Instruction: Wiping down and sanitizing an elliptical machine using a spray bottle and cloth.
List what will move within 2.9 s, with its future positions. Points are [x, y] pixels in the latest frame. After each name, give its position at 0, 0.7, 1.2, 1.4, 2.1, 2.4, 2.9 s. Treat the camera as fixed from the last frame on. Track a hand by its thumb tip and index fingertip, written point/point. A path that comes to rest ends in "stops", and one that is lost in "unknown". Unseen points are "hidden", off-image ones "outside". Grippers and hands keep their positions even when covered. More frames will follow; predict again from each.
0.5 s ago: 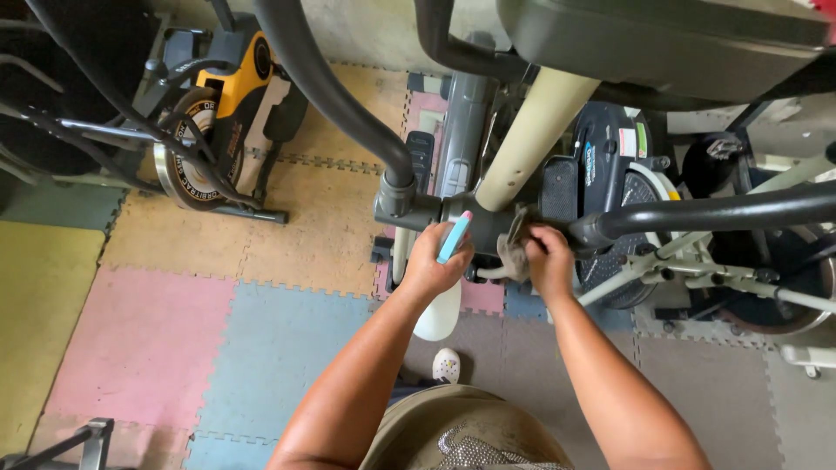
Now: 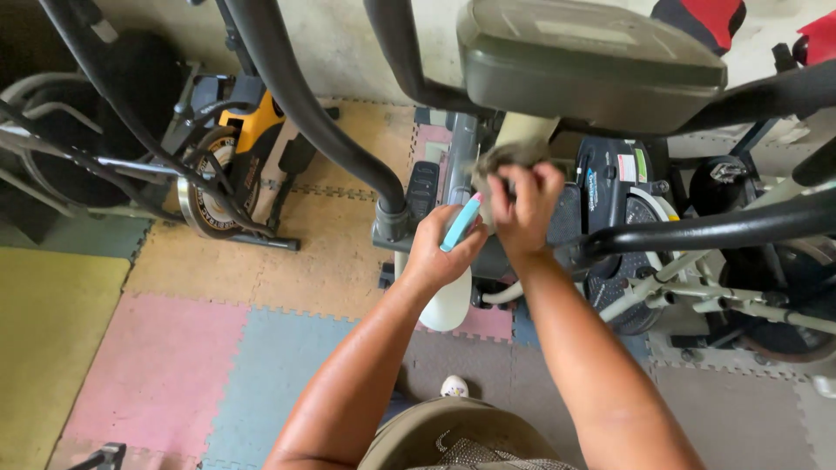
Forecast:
white spray bottle with blue trigger: [449, 272] [476, 242] [463, 241] [466, 243] [441, 244] stops
gray cleaning cloth: [504, 167] [540, 180] [535, 182] [529, 205] [517, 179] [534, 150] [524, 161]
left hand: [484, 228]/[472, 225] [528, 193]/[500, 198] [505, 196]/[490, 198] [509, 200]/[494, 199] [483, 207]/[475, 203] stops
right hand: [493, 180]/[507, 173] [506, 186]/[536, 171] [515, 183]/[543, 179] [508, 214]/[521, 201] [500, 210]/[505, 188] [530, 168]/[539, 153] [524, 189]/[528, 168]

